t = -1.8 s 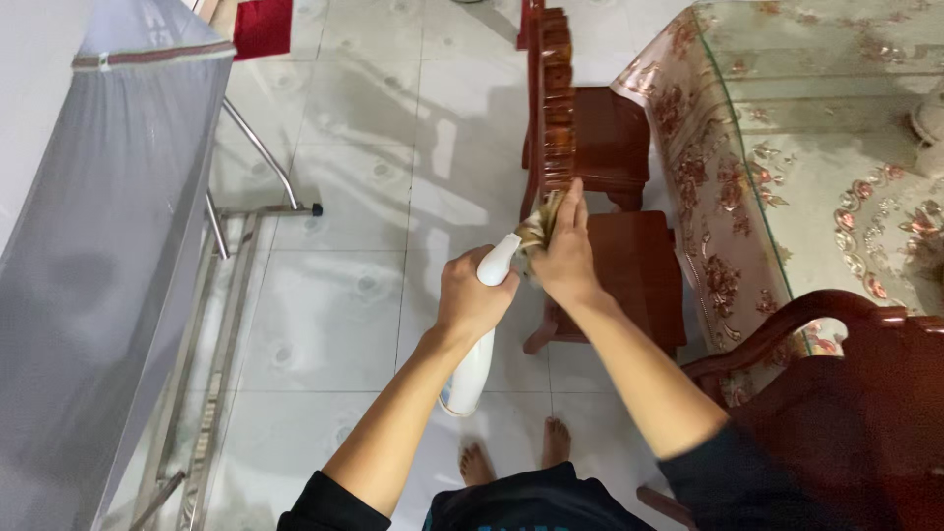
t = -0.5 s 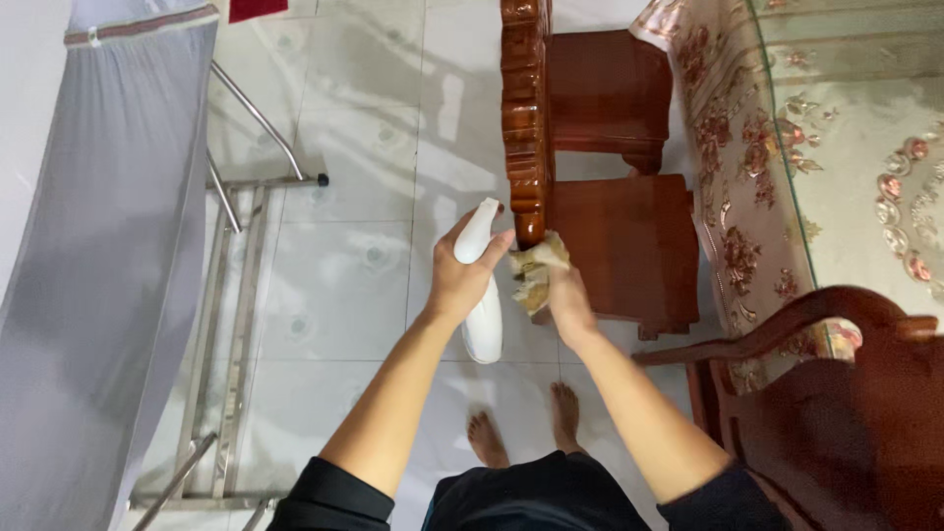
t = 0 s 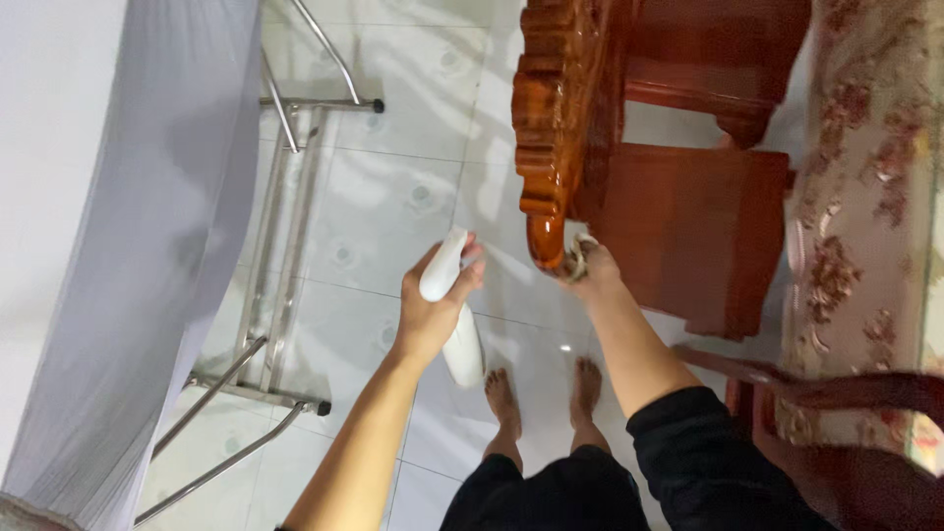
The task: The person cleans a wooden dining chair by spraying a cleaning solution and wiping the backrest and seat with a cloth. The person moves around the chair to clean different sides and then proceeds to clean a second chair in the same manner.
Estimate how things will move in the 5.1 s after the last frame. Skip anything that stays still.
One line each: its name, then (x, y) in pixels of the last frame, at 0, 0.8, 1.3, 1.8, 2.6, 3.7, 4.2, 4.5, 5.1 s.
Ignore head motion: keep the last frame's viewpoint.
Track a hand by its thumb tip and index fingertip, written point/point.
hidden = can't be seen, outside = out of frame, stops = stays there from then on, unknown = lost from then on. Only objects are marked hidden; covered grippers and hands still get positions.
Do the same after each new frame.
white spray bottle: (456, 317) (470, 331) (446, 364) (460, 308) (442, 312) (445, 294) (437, 240) (439, 205) (439, 107)
beige and brown striped cloth: (575, 254) (570, 260) (582, 270) (567, 236) (610, 190) (614, 142) (578, 77) (555, 53) (768, 42)
left hand: (478, 266)/(470, 239) (489, 281)/(483, 260) (464, 322)/(457, 299) (474, 275)/(470, 253) (465, 305)/(443, 260) (476, 234)/(474, 201) (473, 135)/(475, 119) (481, 93)/(483, 80) outside
right hand: (576, 229)/(567, 228) (568, 240)/(558, 234) (583, 242)/(578, 250) (566, 242)/(597, 186) (624, 166)/(617, 148) (613, 136)/(604, 118) (597, 36)/outside outside outside

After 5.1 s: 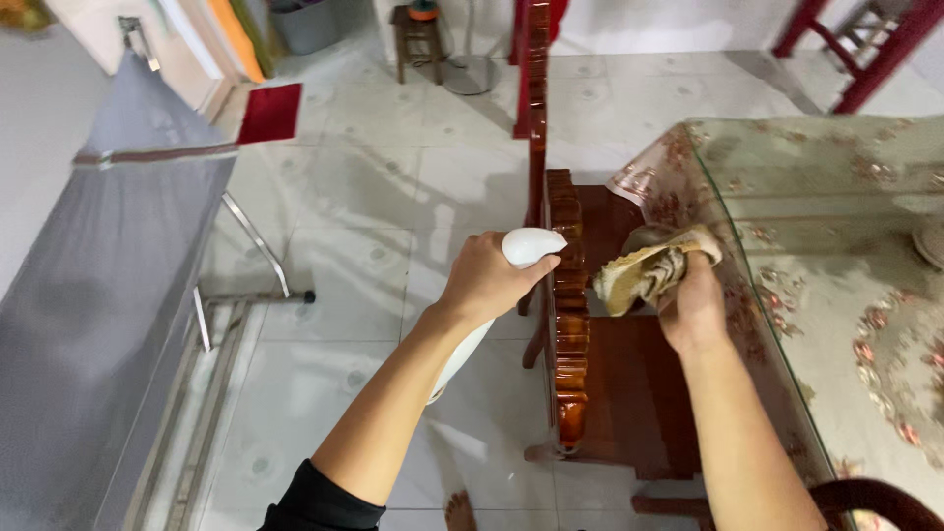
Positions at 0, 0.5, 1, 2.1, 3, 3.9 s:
white spray bottle: (478, 322) (472, 320) (466, 317) (495, 243) (484, 243) (469, 366)
beige and brown striped cloth: (649, 268) (569, 280) (601, 305) (556, 286) (513, 253) (524, 320)
left hand: (557, 261)/(548, 243) (537, 253)/(533, 238) (507, 251)/(507, 237) (521, 207)/(507, 197) (509, 214)/(499, 210) (484, 314)/(474, 300)
right hand: (695, 246)/(663, 236) (575, 279)/(594, 246) (598, 296)/(590, 289) (560, 274)/(525, 258) (516, 237)/(500, 230) (519, 339)/(551, 277)

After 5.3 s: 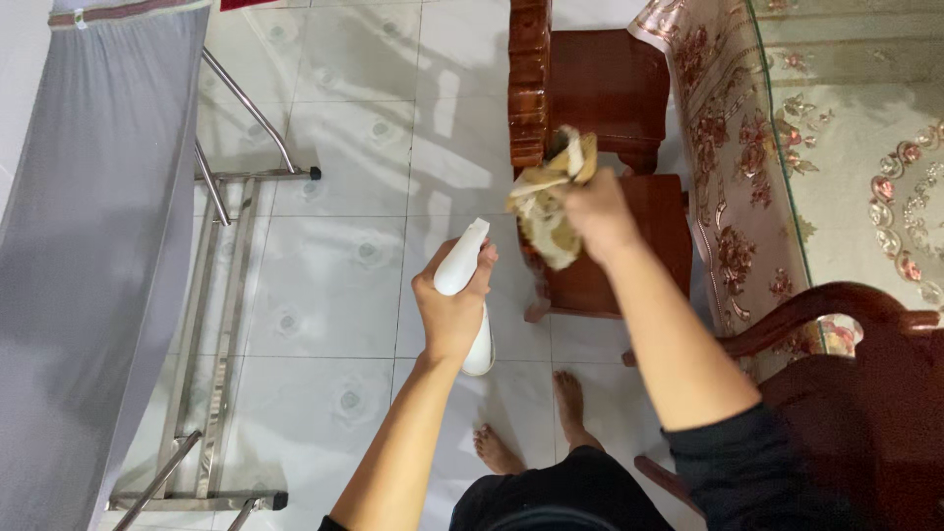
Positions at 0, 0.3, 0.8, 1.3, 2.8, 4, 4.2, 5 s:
white spray bottle: (470, 301) (484, 307) (489, 280) (484, 225) (451, 62) outside outside outside
beige and brown striped cloth: (549, 201) (537, 245) (551, 148) (537, 110) (555, 8) (514, 68) (503, 72) (511, 39)
left hand: (492, 251)/(486, 242) (503, 257)/(499, 245) (507, 214)/(496, 200) (493, 142)/(470, 118) outside outside outside outside
right hand: (545, 184)/(538, 178) (501, 253)/(544, 203) (563, 160)/(549, 144) (557, 114)/(525, 109) outside/(540, 13) (518, 45)/(504, 37) (518, 29)/(505, 9) outside

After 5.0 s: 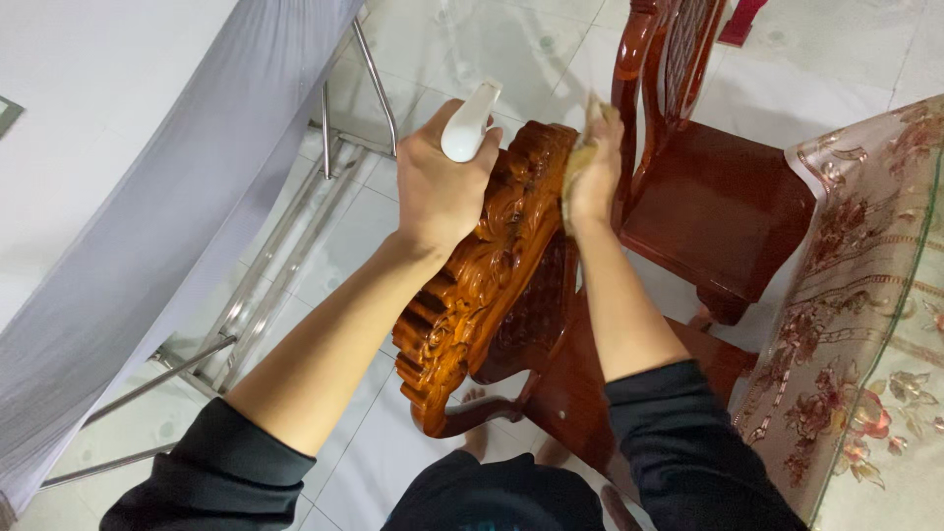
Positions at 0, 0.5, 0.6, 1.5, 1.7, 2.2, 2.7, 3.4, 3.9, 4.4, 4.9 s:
white spray bottle: (465, 136) (458, 142) (458, 141) (451, 148) (456, 148) (496, 136) (437, 258) (370, 397) (384, 409) (370, 359) (288, 309)
beige and brown striped cloth: (583, 162) (562, 123) (569, 145) (507, 279) (558, 138) (501, 294) (533, 293) (477, 352) (484, 370) (473, 291) (357, 247)
left hand: (493, 130)/(485, 126) (488, 134)/(483, 134) (491, 135)/(487, 131) (482, 138)/(478, 131) (485, 139)/(481, 130) (519, 137)/(513, 133) (481, 198)/(479, 191) (404, 357)/(406, 346) (419, 368)/(422, 349) (412, 292)/(424, 244) (315, 213)/(320, 196)
right hand: (600, 121)/(615, 100) (569, 126)/(575, 76) (594, 114)/(599, 79) (501, 275)/(540, 223) (554, 137)/(587, 91) (473, 333)/(517, 264) (498, 310)/(531, 301) (470, 343)/(481, 331) (489, 355)/(483, 350) (468, 278)/(460, 276) (342, 265)/(378, 215)

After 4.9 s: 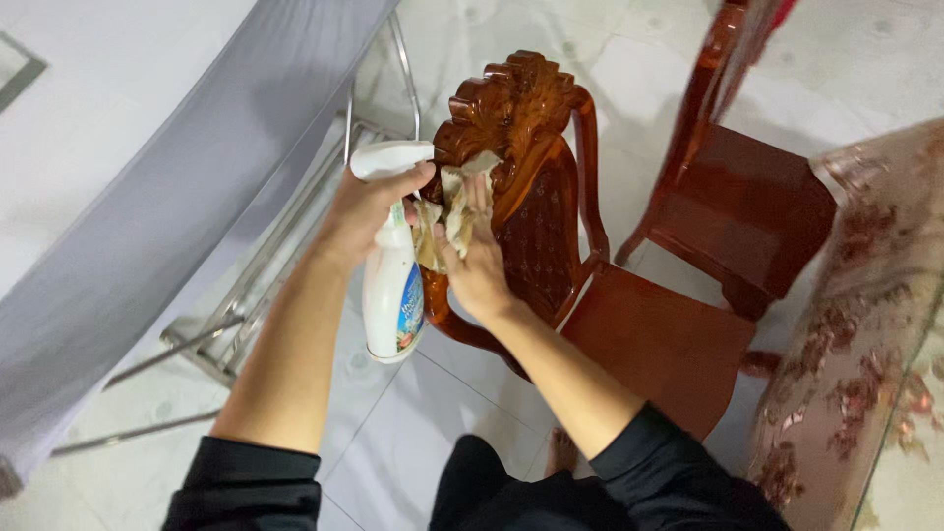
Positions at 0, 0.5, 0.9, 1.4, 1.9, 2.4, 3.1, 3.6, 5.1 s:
white spray bottle: (392, 263) (344, 235) (324, 227) (324, 230) (368, 227) (438, 283) (404, 244) (352, 251) (357, 254)
beige and brown striped cloth: (451, 209) (475, 136) (409, 192) (418, 203) (463, 131) (470, 131) (477, 119) (418, 200) (461, 114)
left hand: (433, 168)/(429, 154) (394, 170)/(392, 137) (372, 165)/(365, 133) (370, 176)/(350, 125) (404, 205)/(392, 160) (471, 208)/(459, 190) (417, 172)/(403, 145) (358, 165)/(335, 130) (365, 180)/(335, 132)
right hand: (438, 226)/(473, 181) (465, 137)/(505, 104) (398, 197)/(422, 138) (406, 215)/(409, 160) (455, 141)/(463, 78) (467, 138)/(469, 86) (470, 137)/(482, 95) (397, 231)/(395, 181) (456, 46)/(498, 12)

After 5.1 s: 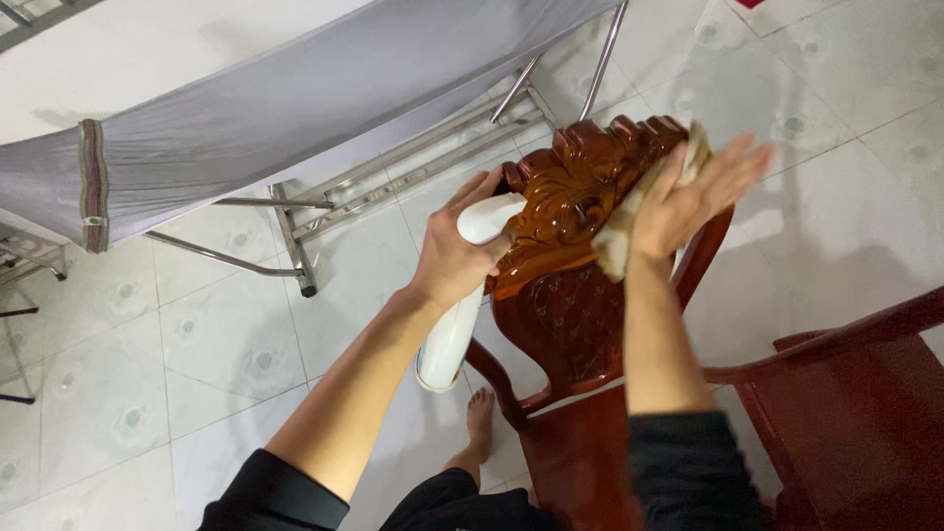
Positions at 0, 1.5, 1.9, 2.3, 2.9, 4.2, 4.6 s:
white spray bottle: (460, 299) (464, 309) (465, 310) (463, 309) (461, 310) (429, 360) (441, 356)
beige and brown striped cloth: (646, 204) (652, 186) (627, 175) (618, 182) (603, 182) (587, 192) (553, 224)
left hand: (511, 235)/(512, 173) (509, 245)/(509, 173) (509, 250)/(511, 180) (508, 247)/(509, 175) (506, 243)/(509, 175) (461, 296)/(457, 250) (469, 291)/(467, 251)
right hand: (689, 139)/(764, 125) (643, 177)/(652, 133) (556, 130)/(568, 148) (557, 201)/(560, 157) (536, 215)/(532, 173) (502, 211)/(506, 191) (494, 256)/(493, 199)

